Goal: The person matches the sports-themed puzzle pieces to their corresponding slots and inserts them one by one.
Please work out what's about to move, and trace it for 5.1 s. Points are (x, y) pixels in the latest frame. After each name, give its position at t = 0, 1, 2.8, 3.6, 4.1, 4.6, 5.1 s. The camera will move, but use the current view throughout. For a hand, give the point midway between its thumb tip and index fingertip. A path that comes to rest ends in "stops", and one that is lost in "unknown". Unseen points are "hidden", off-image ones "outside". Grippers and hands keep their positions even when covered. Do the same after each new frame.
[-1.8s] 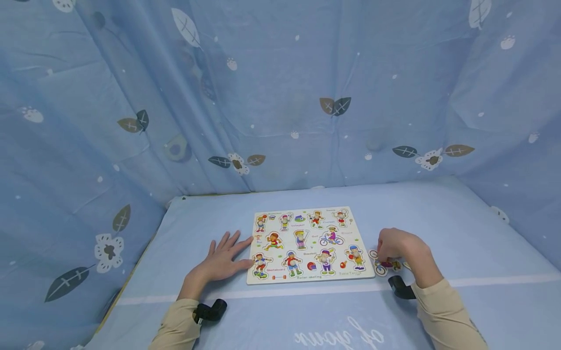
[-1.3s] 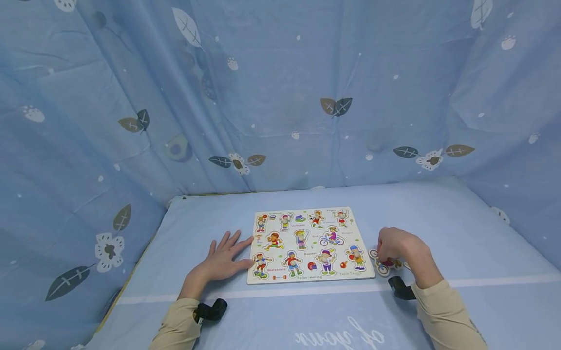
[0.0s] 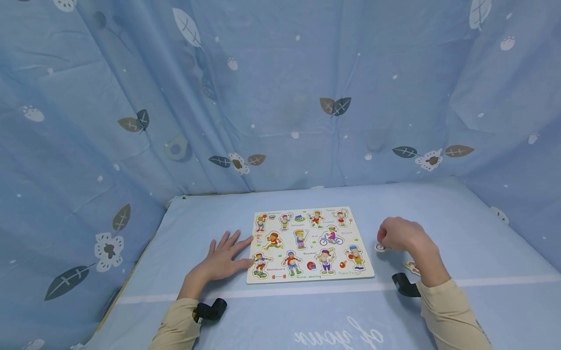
cyclist puzzle piece: (384, 246) (371, 233) (332, 237) stops
right hand: (381, 246) (365, 234) (325, 235) stops

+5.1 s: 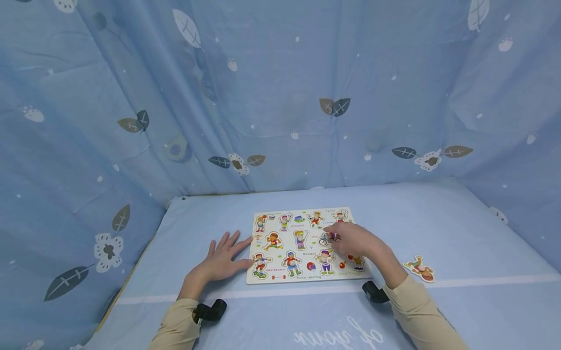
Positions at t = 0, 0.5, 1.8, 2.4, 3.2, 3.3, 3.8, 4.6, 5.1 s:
runner puzzle piece: (420, 269) (420, 269) (420, 269) (419, 271) (416, 270) (416, 270) (418, 266) (412, 261) (407, 259)
right hand: (326, 239) (339, 226) (404, 250) (417, 268) (418, 272) (418, 272) (419, 270) (413, 260) (406, 258)

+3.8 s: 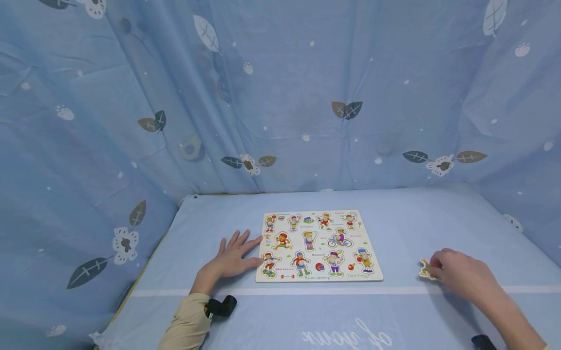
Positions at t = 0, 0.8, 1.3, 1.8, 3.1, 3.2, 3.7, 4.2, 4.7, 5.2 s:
runner puzzle piece: (428, 270) (422, 265) (416, 263) (393, 253) (306, 235) (305, 235) (286, 242) (285, 242) stops
right hand: (429, 275) (423, 265) (416, 262) (391, 252) (301, 234) (300, 234) (286, 243) (283, 241) (277, 242) (275, 241)

